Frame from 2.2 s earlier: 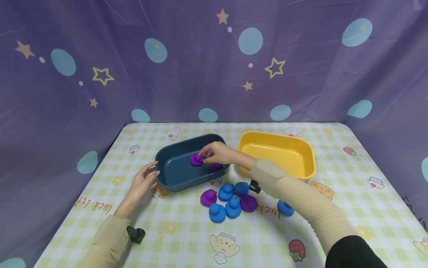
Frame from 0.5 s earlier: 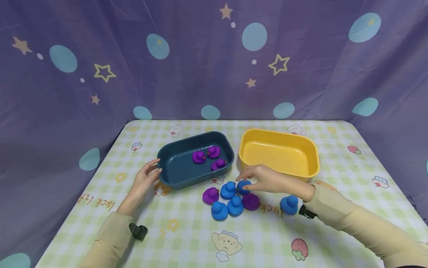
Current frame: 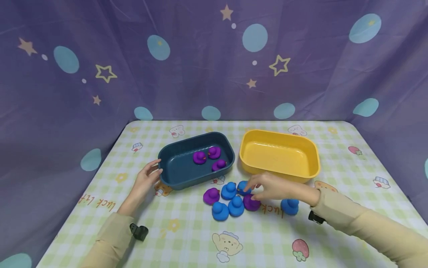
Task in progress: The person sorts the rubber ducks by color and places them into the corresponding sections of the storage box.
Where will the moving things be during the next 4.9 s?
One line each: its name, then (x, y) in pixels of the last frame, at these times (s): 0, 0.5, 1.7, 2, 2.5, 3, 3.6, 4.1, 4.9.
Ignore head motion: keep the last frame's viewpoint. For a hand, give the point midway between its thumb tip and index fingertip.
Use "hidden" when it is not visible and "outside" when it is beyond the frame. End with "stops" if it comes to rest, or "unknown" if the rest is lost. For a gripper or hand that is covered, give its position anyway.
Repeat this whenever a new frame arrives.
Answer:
purple rubber duck: (251, 203) (252, 203) (252, 202) (252, 202) (251, 198) (249, 195) (243, 189) (234, 183) (219, 169)
right hand: (243, 195) (247, 203) (247, 205) (249, 203) (247, 200) (245, 196) (237, 190) (230, 183) (215, 170)

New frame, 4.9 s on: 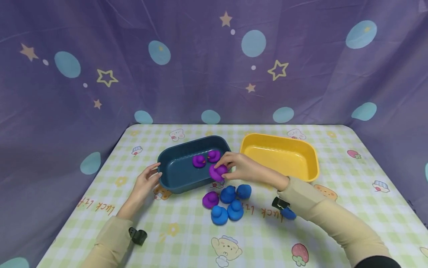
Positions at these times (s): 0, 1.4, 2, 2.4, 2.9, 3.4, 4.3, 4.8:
purple rubber duck: (218, 172) (204, 165) (202, 167) (201, 169) (201, 172) stops
right hand: (214, 173) (199, 165) (197, 167) (197, 169) (197, 171) stops

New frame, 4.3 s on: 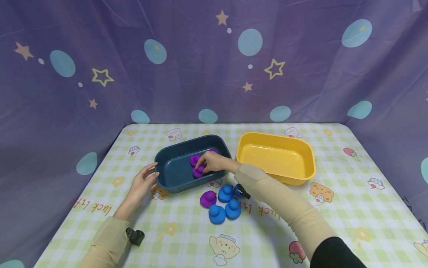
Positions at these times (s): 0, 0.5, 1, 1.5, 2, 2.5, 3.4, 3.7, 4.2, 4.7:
right hand: (195, 171) (194, 172) (195, 168) (197, 166) (198, 172) (200, 181) (204, 195) stops

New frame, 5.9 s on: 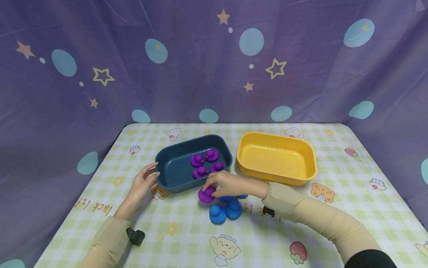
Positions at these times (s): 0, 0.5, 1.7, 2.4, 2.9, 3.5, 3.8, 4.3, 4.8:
purple rubber duck: (207, 194) (203, 192) (188, 178) (182, 172) (182, 171) (181, 174) stops
right hand: (202, 193) (199, 191) (184, 177) (177, 169) (177, 170) (177, 172) (178, 173) (178, 171) (181, 165)

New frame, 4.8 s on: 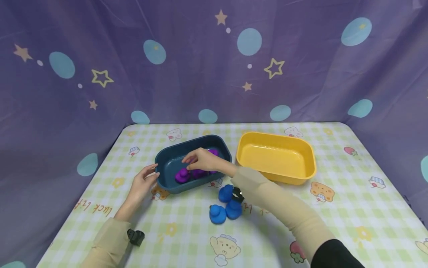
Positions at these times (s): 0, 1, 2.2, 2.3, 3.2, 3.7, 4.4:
left hand: (154, 167) (181, 171) (215, 208) stops
right hand: (180, 166) (239, 152) (302, 154) (304, 154) (309, 159) stops

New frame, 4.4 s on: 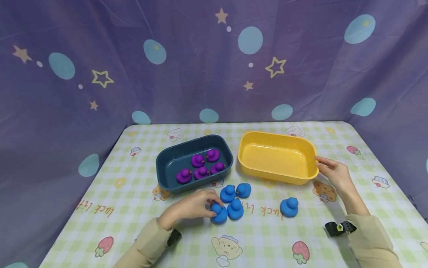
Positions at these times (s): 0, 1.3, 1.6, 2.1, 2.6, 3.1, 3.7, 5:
blue rubber duck: (219, 214) (232, 191) (238, 181) (246, 170) (250, 159) (255, 153) (256, 153) (258, 156)
left hand: (215, 211) (229, 189) (235, 180) (243, 169) (247, 158) (253, 151) (254, 151) (255, 155)

